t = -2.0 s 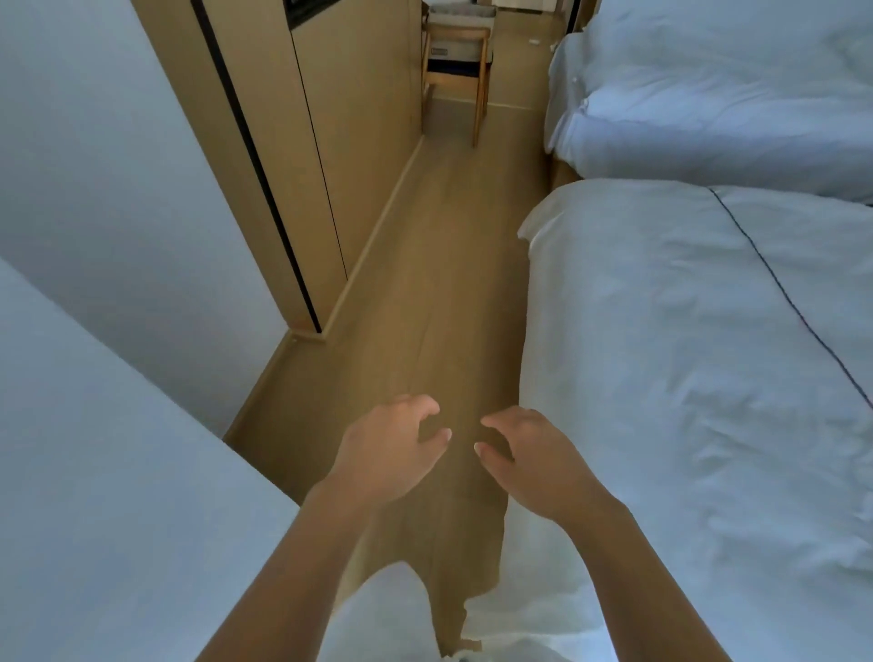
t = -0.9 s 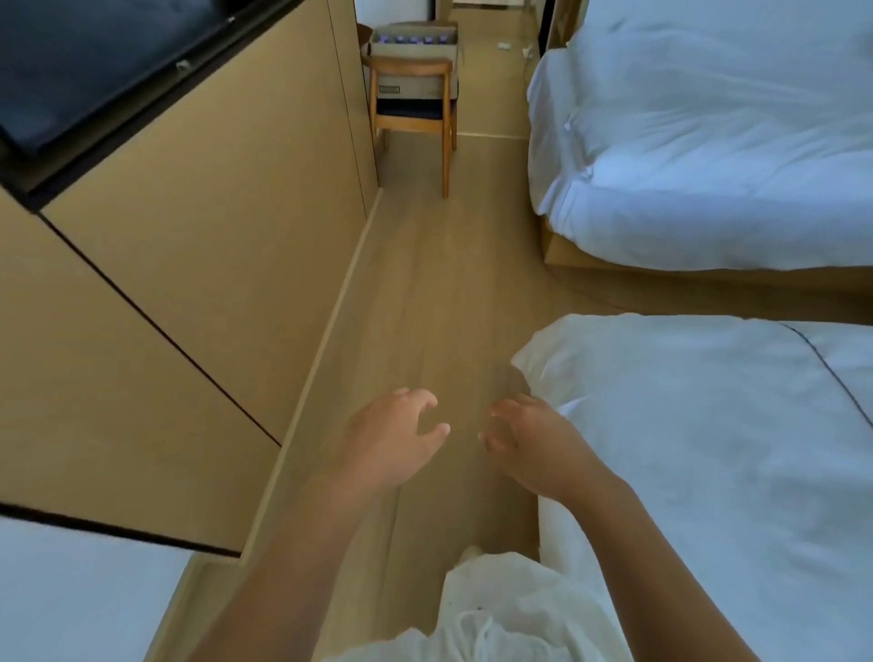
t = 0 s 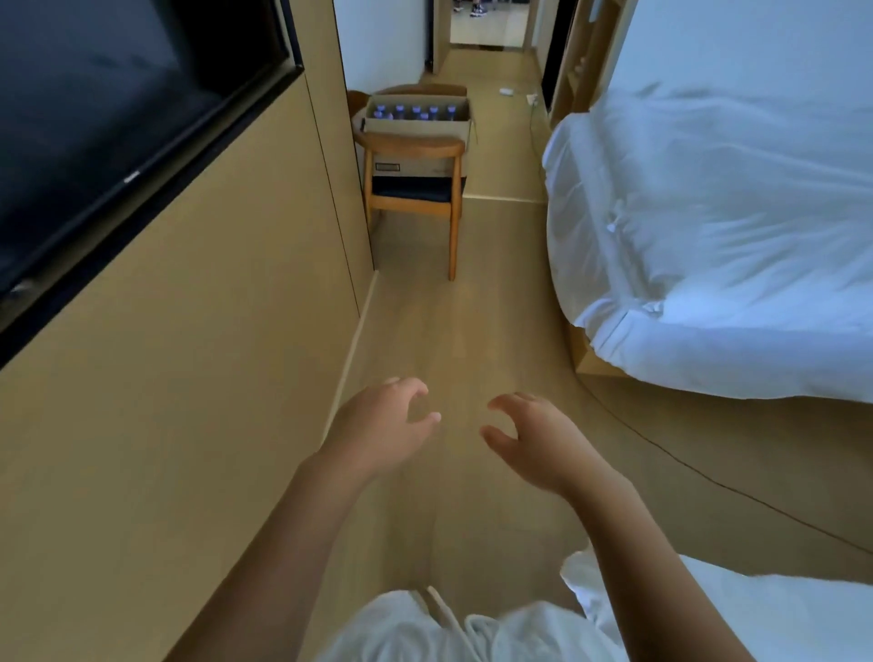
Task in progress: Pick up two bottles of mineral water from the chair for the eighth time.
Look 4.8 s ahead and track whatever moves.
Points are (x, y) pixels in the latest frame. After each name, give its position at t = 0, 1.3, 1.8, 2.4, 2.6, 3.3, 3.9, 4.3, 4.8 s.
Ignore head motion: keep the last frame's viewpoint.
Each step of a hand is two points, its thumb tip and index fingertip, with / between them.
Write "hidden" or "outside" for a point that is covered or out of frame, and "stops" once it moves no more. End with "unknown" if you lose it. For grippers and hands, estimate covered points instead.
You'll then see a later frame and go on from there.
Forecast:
clear water bottle with purple cap: hidden (424, 121) (424, 121) (424, 121) (423, 120) (418, 49) (383, 68) (372, 78) (411, 63)
clear water bottle with purple cap: hidden (417, 121) (417, 121) (417, 121) (417, 121) (417, 121) (417, 121) (415, 135) (437, 63)
left hand: (437, 408)/(426, 386) (433, 116)/(426, 116) (424, 82)/(419, 84) (421, 85)/(415, 89) (417, 87)/(411, 92) (430, 63)/(413, 56) (392, 53)/(381, 61) (381, 63)/(371, 71) (420, 51)/(415, 56)
right hand: (479, 421)/(483, 395) (448, 127)/(451, 129) (438, 91)/(438, 93) (427, 98)/(432, 101) (418, 109)/(424, 113) (414, 33)/(419, 41) (410, 109)/(411, 115) (406, 132)/(410, 136) (438, 53)/(440, 54)

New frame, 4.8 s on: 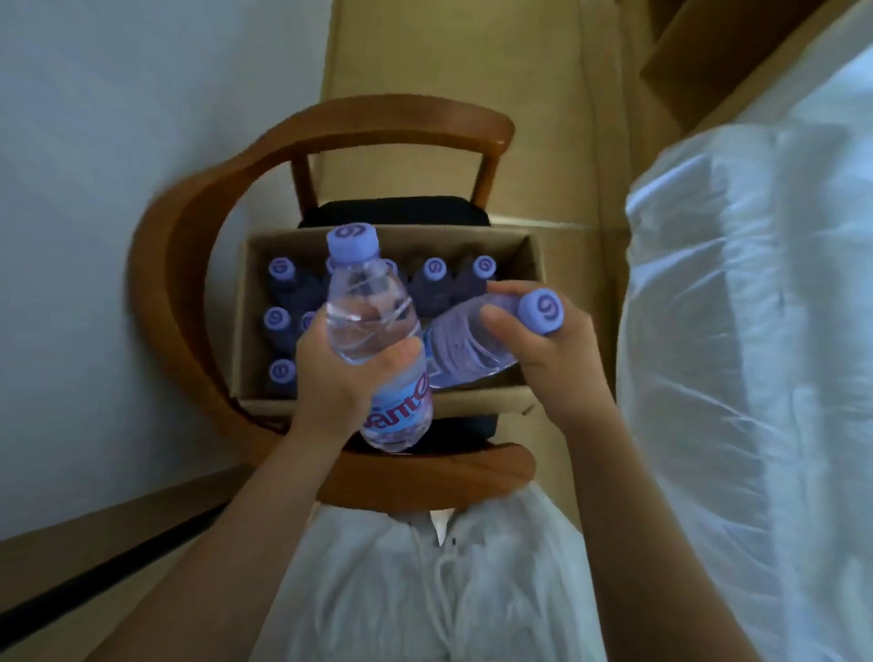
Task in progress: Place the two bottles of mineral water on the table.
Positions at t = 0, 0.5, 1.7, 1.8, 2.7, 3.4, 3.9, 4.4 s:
clear water bottle with purple cap: (378, 341) (702, 594) hidden hidden hidden hidden hidden hidden
clear water bottle with purple cap: (480, 337) outside hidden hidden hidden hidden hidden hidden
left hand: (416, 346)/(392, 311) outside/(742, 585) unknown
right hand: (486, 310)/(489, 289) outside unknown

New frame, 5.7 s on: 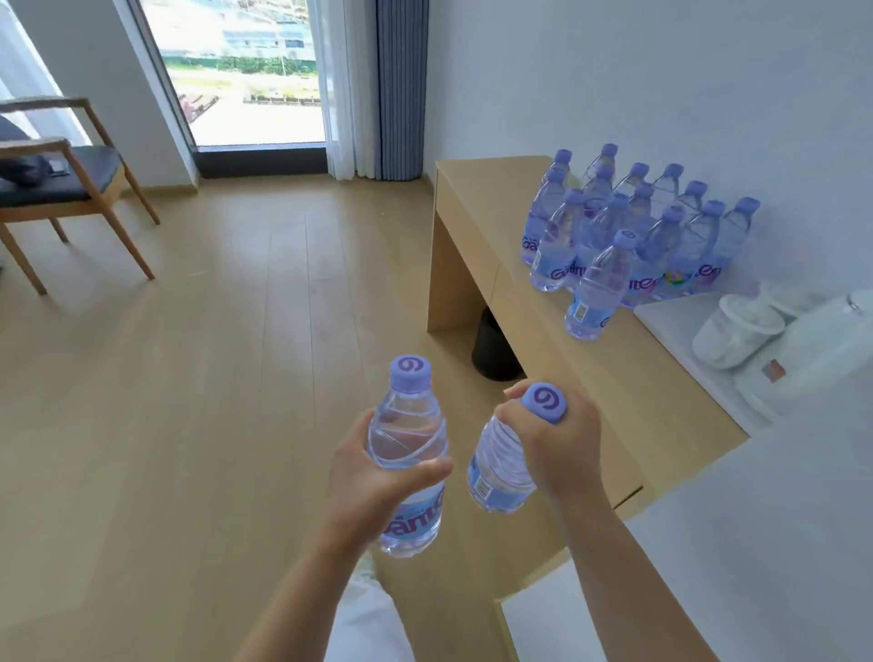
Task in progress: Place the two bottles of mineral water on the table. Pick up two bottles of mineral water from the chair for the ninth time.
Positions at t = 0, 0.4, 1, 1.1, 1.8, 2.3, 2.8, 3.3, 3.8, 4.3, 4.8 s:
clear water bottle with purple cap: (408, 457) (386, 269) (435, 180) (445, 165) (550, 115) (607, 159) (601, 143) (565, 88) hidden hidden hidden
clear water bottle with purple cap: (511, 450) (458, 283) (477, 187) (485, 173) (597, 101) (632, 175) (627, 190) (627, 190) hidden hidden hidden
left hand: (447, 473)/(422, 423) (402, 265)/(402, 252) (446, 171)/(448, 172) (456, 156)/(457, 156) (556, 121)/(561, 117) (615, 173)/(619, 163) (623, 149)/(626, 144) (594, 138)/(596, 129) (454, 320)/(484, 341) (485, 590)/(523, 633) outside
right hand: (504, 407)/(505, 402) (460, 252)/(460, 244) (476, 159)/(482, 164) (485, 146)/(492, 152) (617, 76)/(615, 81) (652, 157)/(647, 156) (648, 142)/(658, 155) (597, 154)/(593, 157) (418, 345)/(422, 375) (405, 621)/outside outside

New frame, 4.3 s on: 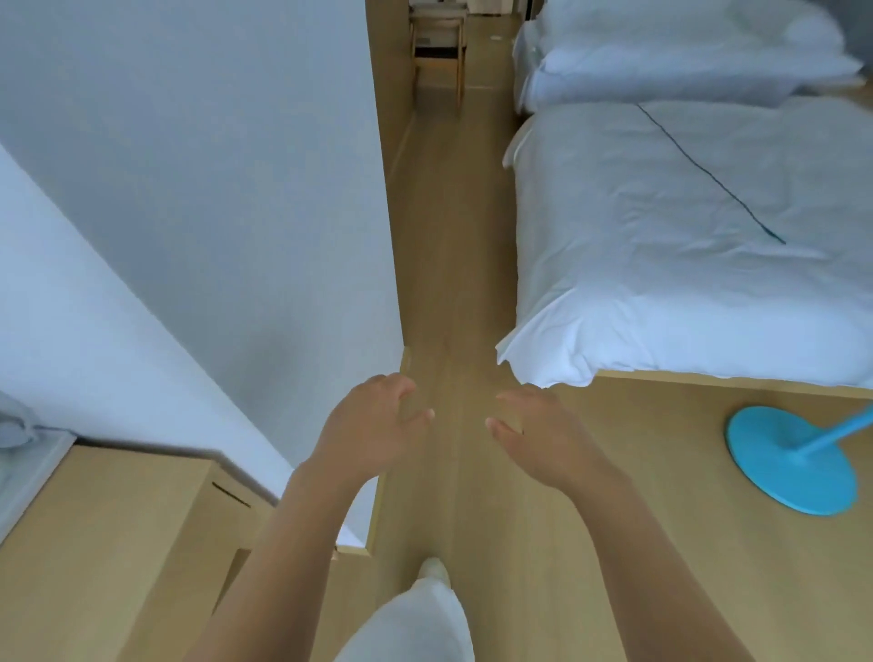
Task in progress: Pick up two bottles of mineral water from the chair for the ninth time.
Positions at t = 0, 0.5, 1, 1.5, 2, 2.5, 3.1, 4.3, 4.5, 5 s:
left hand: (429, 402)/(413, 382) (440, 237)/(435, 234) (477, 140)/(470, 141) (466, 92)/(461, 96) (457, 60)/(453, 64) (470, 32)/(464, 36) (456, 17)/(451, 19) outside outside outside
right hand: (490, 415)/(501, 407) (480, 242)/(488, 237) (495, 149)/(500, 149) (486, 103)/(490, 108) (473, 66)/(477, 69) (486, 35)/(488, 36) (469, 23)/(471, 24) outside outside outside

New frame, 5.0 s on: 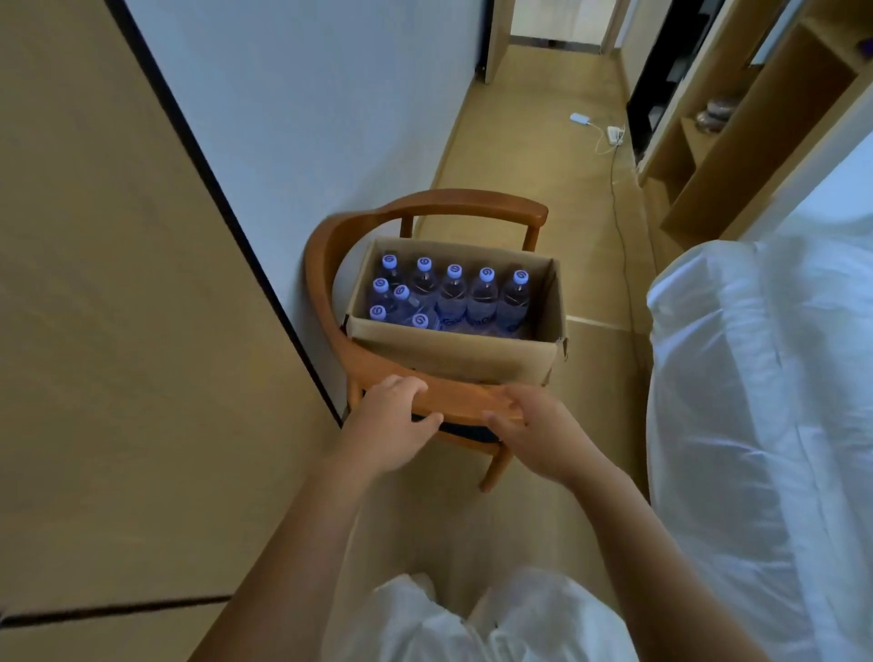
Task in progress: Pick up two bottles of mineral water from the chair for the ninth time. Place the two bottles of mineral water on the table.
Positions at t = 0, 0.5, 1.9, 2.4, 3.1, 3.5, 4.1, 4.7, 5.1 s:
clear water bottle with purple cap: (412, 304) (412, 304) (455, 246) (406, 302) (391, 341) (412, 315) (481, 490) hidden hidden
clear water bottle with purple cap: (420, 324) (420, 324) (420, 324) (420, 324) (426, 316) (461, 236) (510, 381) hidden hidden
left hand: (442, 405)/(426, 376) (443, 313)/(428, 308) (487, 237)/(450, 218) (434, 271)/(400, 279) (412, 308)/(384, 315) (443, 281)/(407, 292) (527, 432)/(463, 455) unknown
right hand: (481, 409)/(485, 385) (444, 291)/(444, 287) (445, 211)/(443, 206) (433, 288)/(427, 287) (414, 310)/(418, 304) (458, 201)/(448, 207) (473, 373)/(470, 378) unknown

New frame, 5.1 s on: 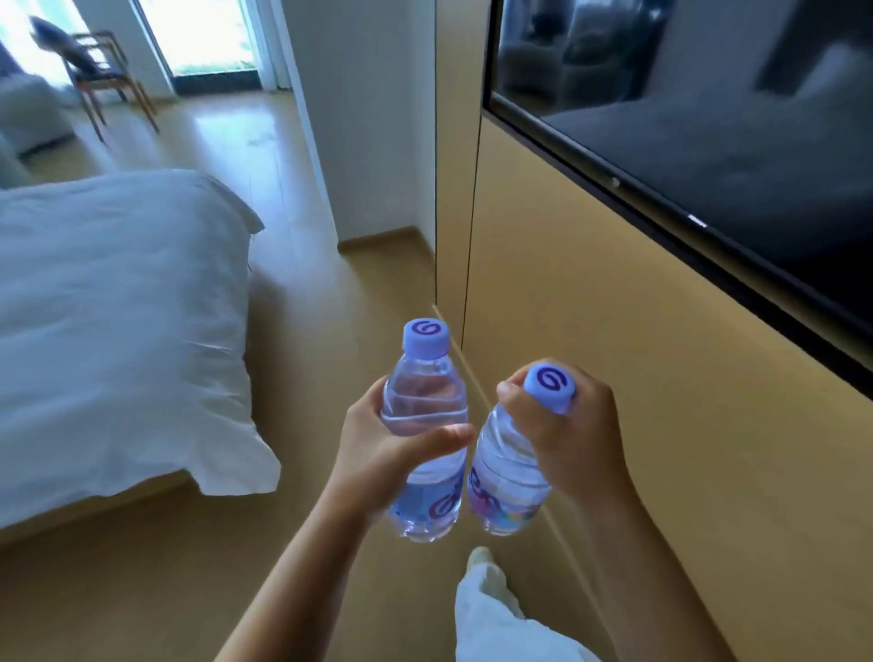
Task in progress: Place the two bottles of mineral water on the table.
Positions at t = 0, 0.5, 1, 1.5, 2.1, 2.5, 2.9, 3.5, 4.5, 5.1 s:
clear water bottle with purple cap: (426, 430) (381, 258) (298, 164) (280, 115) (265, 80) (229, 59) (208, 56) (204, 35) (203, 17) (221, 6)
clear water bottle with purple cap: (516, 453) (439, 217) (332, 139) (314, 98) (293, 64) (252, 44) (231, 41) (222, 22) (215, 8) outside
left hand: (466, 444)/(444, 394) (410, 248)/(382, 243) (317, 151)/(303, 160) (295, 105)/(286, 113) (282, 74)/(269, 77) (240, 55)/(232, 55) (217, 51)/(211, 54) (212, 28)/(209, 37) (206, 11)/(210, 19) (224, 1)/(226, 8)
right hand: (504, 387)/(515, 404) (423, 204)/(432, 218) (324, 142)/(335, 147) (312, 102)/(317, 105) (289, 73)/(295, 77) (250, 50)/(254, 52) (230, 47)/(237, 51) (219, 25)/(226, 30) (224, 13)/(226, 16) outside/(240, 1)

